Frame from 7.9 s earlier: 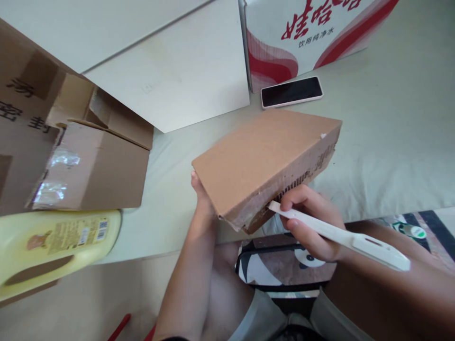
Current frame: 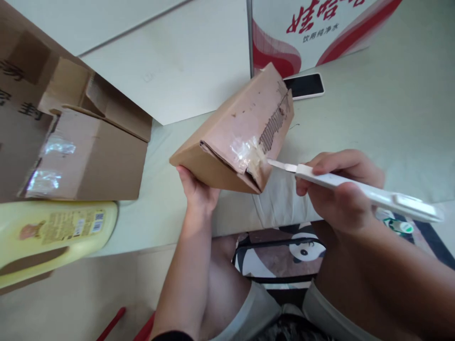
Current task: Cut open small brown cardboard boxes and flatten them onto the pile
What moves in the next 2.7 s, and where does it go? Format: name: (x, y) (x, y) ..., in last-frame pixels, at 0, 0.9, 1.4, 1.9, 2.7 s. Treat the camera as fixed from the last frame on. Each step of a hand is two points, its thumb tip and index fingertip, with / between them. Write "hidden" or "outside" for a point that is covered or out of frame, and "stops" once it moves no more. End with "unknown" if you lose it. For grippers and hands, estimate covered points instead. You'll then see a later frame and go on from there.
brown cardboard box with torn patch: (236, 134) (252, 134) (250, 132) (246, 132) (214, 134)
white utility knife: (359, 191) (388, 169) (389, 160) (365, 170) (371, 161)
left hand: (172, 167)/(201, 145) (215, 182)/(222, 158) (222, 183)/(222, 161) (234, 183)/(217, 155) (195, 172)/(190, 152)
right hand: (343, 188)/(316, 176) (326, 149)/(319, 155) (319, 140)/(306, 146) (295, 156)/(296, 155) (309, 158)/(306, 155)

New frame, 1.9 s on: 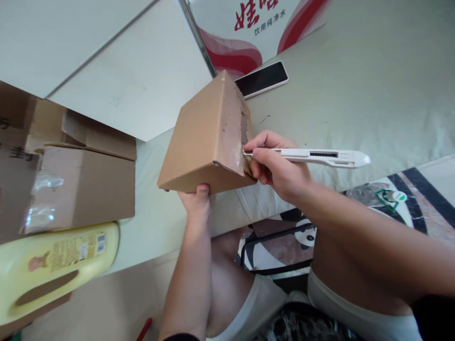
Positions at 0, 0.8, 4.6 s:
brown cardboard box with torn patch: (210, 137) (180, 145) hidden
brown cardboard box with clear tape: (82, 188) (82, 188) (79, 221)
white utility knife: (309, 156) (322, 144) hidden
left hand: (202, 188)/(191, 164) (164, 186)/(164, 166) (130, 193)/(138, 205)
right hand: (247, 154)/(250, 153) (271, 151)/(267, 149) (33, 262)/(25, 255)

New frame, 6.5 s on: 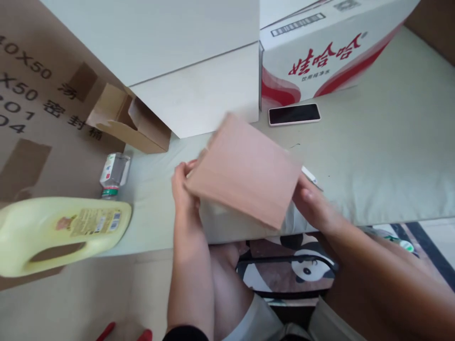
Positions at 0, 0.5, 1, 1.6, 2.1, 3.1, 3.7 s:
brown cardboard box with clear tape: (245, 172) (249, 169) (245, 175) (242, 181) (244, 176) (244, 156) (247, 159)
white utility knife: (310, 177) (310, 177) (294, 151) (363, 174) (326, 189) (299, 162) (299, 162)
left hand: (186, 160)/(199, 159) (209, 179)/(227, 180) unknown
right hand: (296, 191)/(275, 169) (291, 179)/(286, 147) (293, 164)/(297, 166) (327, 164)/(318, 159) (301, 177)/(294, 173) (281, 186)/(273, 170) (277, 184)/(281, 188)

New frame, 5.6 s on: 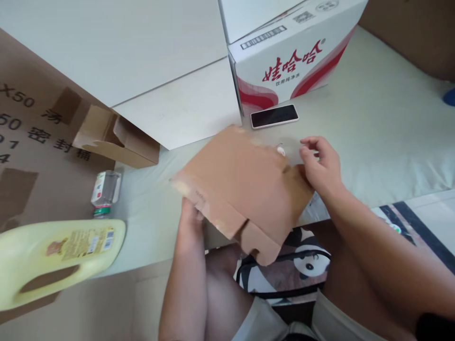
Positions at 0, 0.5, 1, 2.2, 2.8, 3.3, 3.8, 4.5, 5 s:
brown cardboard box with clear tape: (242, 189) (242, 178) hidden hidden hidden hidden hidden hidden hidden
brown cardboard box with tabbed flaps: (119, 139) (119, 139) (119, 139) (206, 181) (254, 153) (249, 189) (257, 162) (254, 192) (257, 188)
white utility knife: (282, 152) (282, 152) (282, 152) (282, 152) (282, 152) (282, 152) (284, 158) (286, 164) (319, 221)
left hand: (201, 180)/(202, 180) (197, 176)/(204, 177) (211, 176)/(211, 175) (96, 228)/(113, 210) (181, 177)/(188, 167) (193, 171)/(202, 164) unknown
right hand: (297, 150)/(299, 147) (312, 180)/(313, 184) unknown

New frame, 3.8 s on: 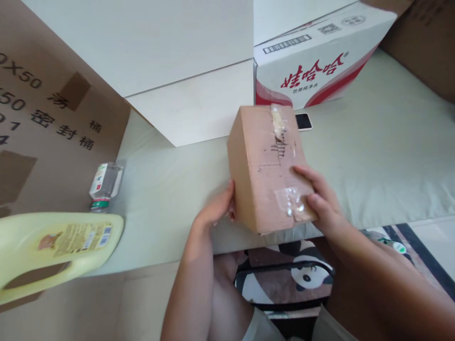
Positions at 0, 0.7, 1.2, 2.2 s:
brown cardboard box with tabbed flaps: (269, 168) (261, 197) stops
white utility knife: (296, 169) (298, 172) (357, 238) (375, 250)
right hand: (299, 197)/(287, 173) (297, 182)/(299, 175) (301, 216)/(297, 223) (307, 218)/(301, 237)

